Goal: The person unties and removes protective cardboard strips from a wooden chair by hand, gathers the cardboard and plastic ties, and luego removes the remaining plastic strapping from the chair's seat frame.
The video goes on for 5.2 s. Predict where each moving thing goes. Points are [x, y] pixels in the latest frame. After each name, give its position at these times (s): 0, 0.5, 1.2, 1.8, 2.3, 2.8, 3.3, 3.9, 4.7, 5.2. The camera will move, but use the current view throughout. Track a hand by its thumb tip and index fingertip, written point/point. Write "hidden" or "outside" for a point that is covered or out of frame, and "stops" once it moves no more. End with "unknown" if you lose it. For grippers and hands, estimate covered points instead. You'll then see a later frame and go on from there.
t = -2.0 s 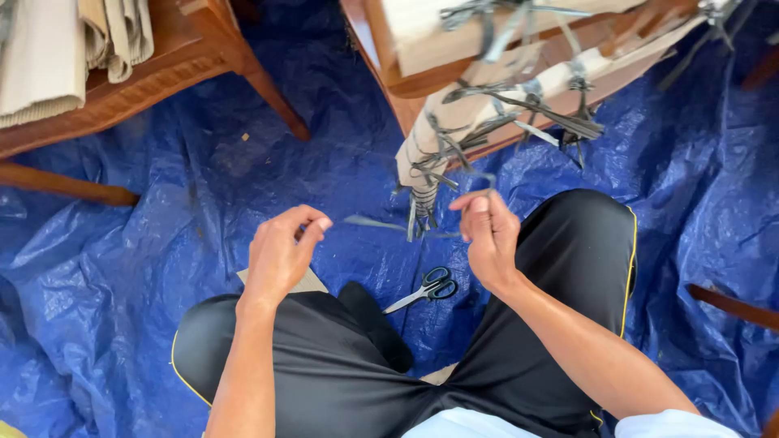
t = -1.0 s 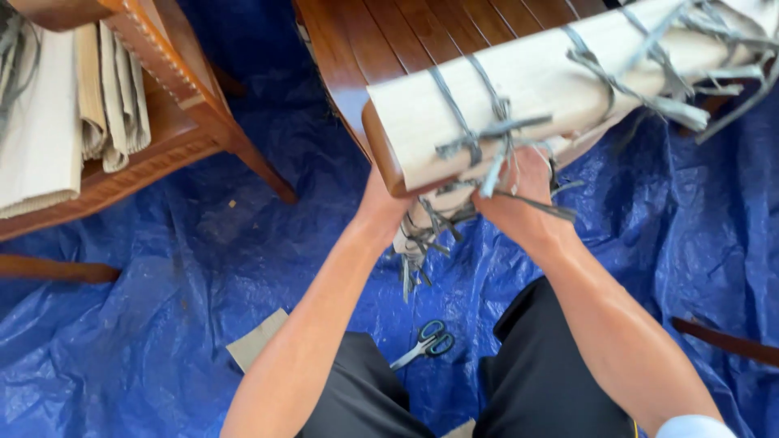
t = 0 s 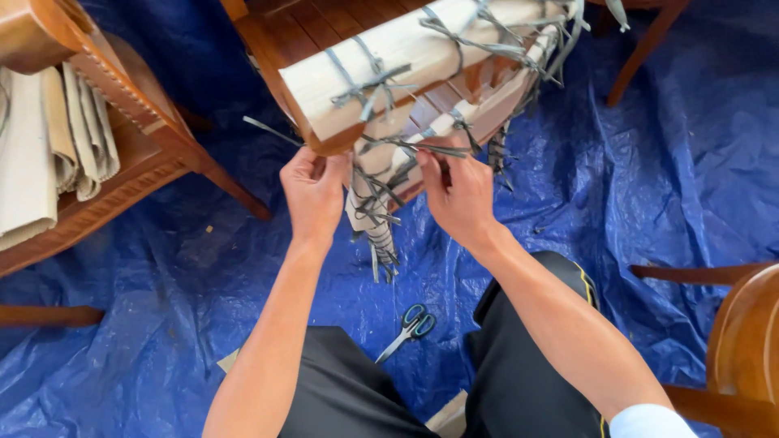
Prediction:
grey plastic tie strip: [274, 131] [305, 184] [312, 184] [330, 182] [379, 185] [490, 85] [462, 79] [455, 93] [413, 41] [409, 40]
left hand: [343, 148]/[347, 142] [348, 152]/[345, 136] [344, 156]/[343, 153] [344, 175]/[341, 160] [347, 180]/[345, 164] [270, 113]/[260, 95] outside/[403, 50] outside outside outside
right hand: [423, 154]/[424, 150] [432, 168]/[417, 158] [422, 176]/[395, 159] [387, 177]/[376, 165] [388, 174]/[390, 166] [478, 91]/[479, 92] [429, 96]/[430, 96] [432, 97]/[435, 91] [400, 0]/[400, 4] [420, 16]/[408, 27]

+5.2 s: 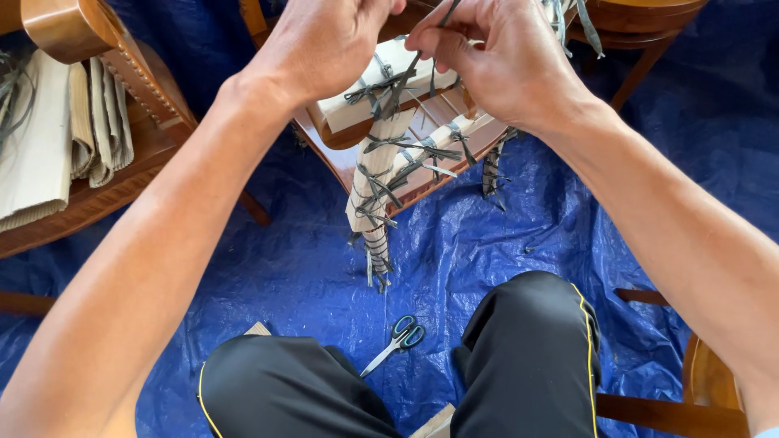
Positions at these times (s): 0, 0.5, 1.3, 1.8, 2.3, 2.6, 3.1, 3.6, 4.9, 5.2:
grey plastic tie strip: [416, 58] [418, 60] [421, 60] [417, 77] [424, 83] [454, 76] [433, 78] [420, 78] [434, 72] [438, 72]
left hand: outside/[416, 14] [412, 34]/[426, 41] [422, 41]/[416, 35] [380, 20]/[382, 21] [415, 12]/[415, 32] [451, 81]/[445, 67] [436, 62]/[433, 41] [414, 50]/[410, 42] [413, 68]/[425, 58] [422, 73]/[425, 63]
right hand: [427, 38]/[416, 47] [437, 45]/[443, 45] [435, 62]/[448, 62] [445, 113]/[460, 115] [452, 135]/[467, 135] [460, 60]/[477, 73] [428, 89]/[433, 88] [443, 87]/[437, 86] [443, 67]/[439, 72] [434, 80]/[440, 75]

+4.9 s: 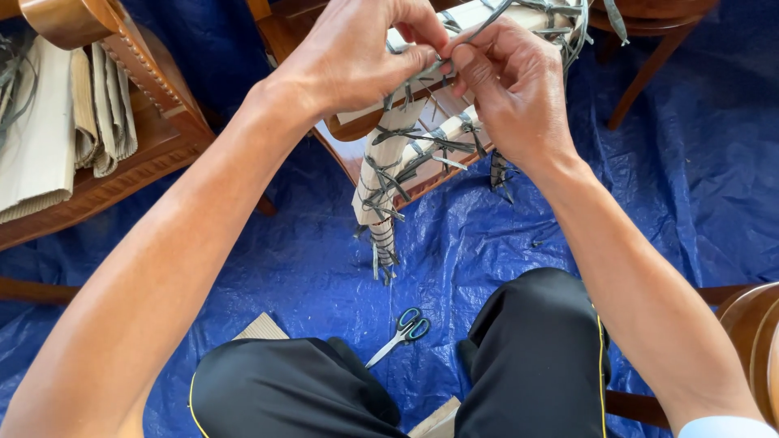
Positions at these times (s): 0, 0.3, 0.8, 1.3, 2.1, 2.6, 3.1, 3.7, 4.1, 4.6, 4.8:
grey plastic tie strip: [448, 56] [452, 55] [456, 61] [454, 60] [452, 76] [451, 74] [444, 65] stops
left hand: [426, 52]/[439, 41] [435, 57]/[438, 46] [441, 68]/[429, 51] [444, 49]/[446, 46] [448, 46]/[436, 43] [428, 36]/[414, 42] [202, 107]/[223, 112] [183, 188]/[181, 184] [167, 208]/[167, 207] [152, 222]/[153, 219] [150, 223]/[153, 220]
right hand: [457, 51]/[452, 56] [448, 65]/[455, 59] [455, 61]/[465, 57] [454, 50]/[466, 57] [457, 78]/[470, 85] [465, 102]/[478, 104] [428, 167]/[443, 158] [425, 196]/[437, 192] [439, 203]/[452, 200] stops

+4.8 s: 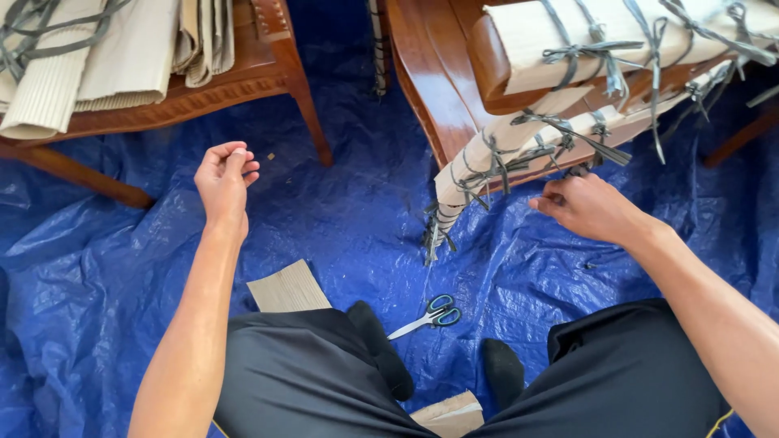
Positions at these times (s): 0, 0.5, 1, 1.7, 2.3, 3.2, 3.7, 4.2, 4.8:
black and teal scissors: [428, 318] [428, 318] [428, 318] [428, 318] [427, 298] [261, 315] [279, 286] [315, 243] [415, 205]
square corrugated cardboard piece: [288, 291] [288, 291] [288, 291] [288, 291] [288, 291] [289, 298] [302, 261] [386, 250] [482, 203]
left hand: [241, 148]/[243, 145] [236, 158]/[238, 156] [266, 191]/[270, 190] [414, 322]/[417, 309] [421, 314]/[415, 305] [273, 313]/[267, 320] [299, 286]/[294, 289] [347, 248]/[346, 249] [428, 228]/[437, 210]
right hand: [535, 206]/[549, 206] [536, 208]/[551, 207] [539, 212]/[555, 214] [541, 211]/[559, 213] [549, 212]/[565, 217] [529, 209]/[548, 214] [519, 215]/[534, 214] [439, 300]/[420, 207] [461, 238]/[470, 191]

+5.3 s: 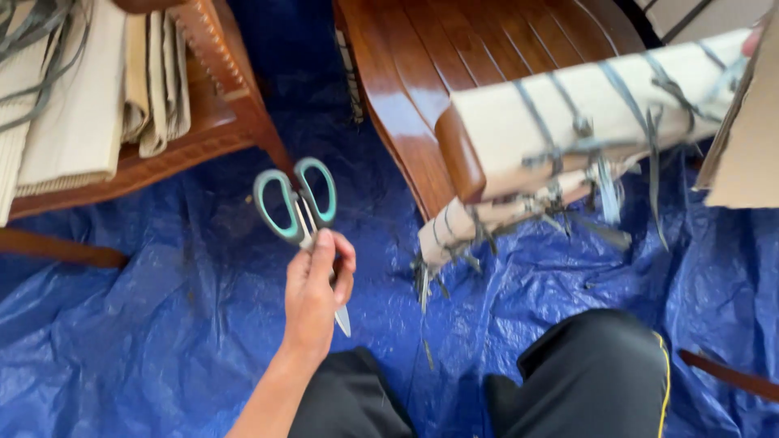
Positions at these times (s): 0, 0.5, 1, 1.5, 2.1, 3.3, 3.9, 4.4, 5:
black and teal scissors: [307, 229] [362, 219] [248, 417] outside outside outside outside outside outside
square corrugated cardboard piece: [591, 205] [728, 75] outside outside outside outside outside outside outside
cardboard-wrapped wooden armchair: [523, 97] [523, 97] [523, 97] [523, 97] [483, 85] [475, 107] [470, 119] stops
left hand: [325, 236]/[351, 255] [376, 215]/[378, 233] [291, 380]/[279, 400] outside outside outside outside outside outside

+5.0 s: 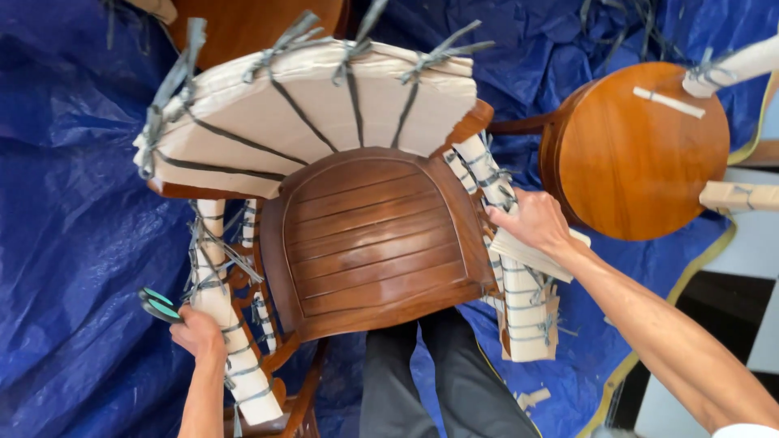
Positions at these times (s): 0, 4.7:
black and teal scissors: [167, 311] [591, 208]
cardboard-wrapped wooden armchair: [371, 237] [447, 207]
left hand: [183, 303]/[198, 312] [603, 206]/[589, 217]

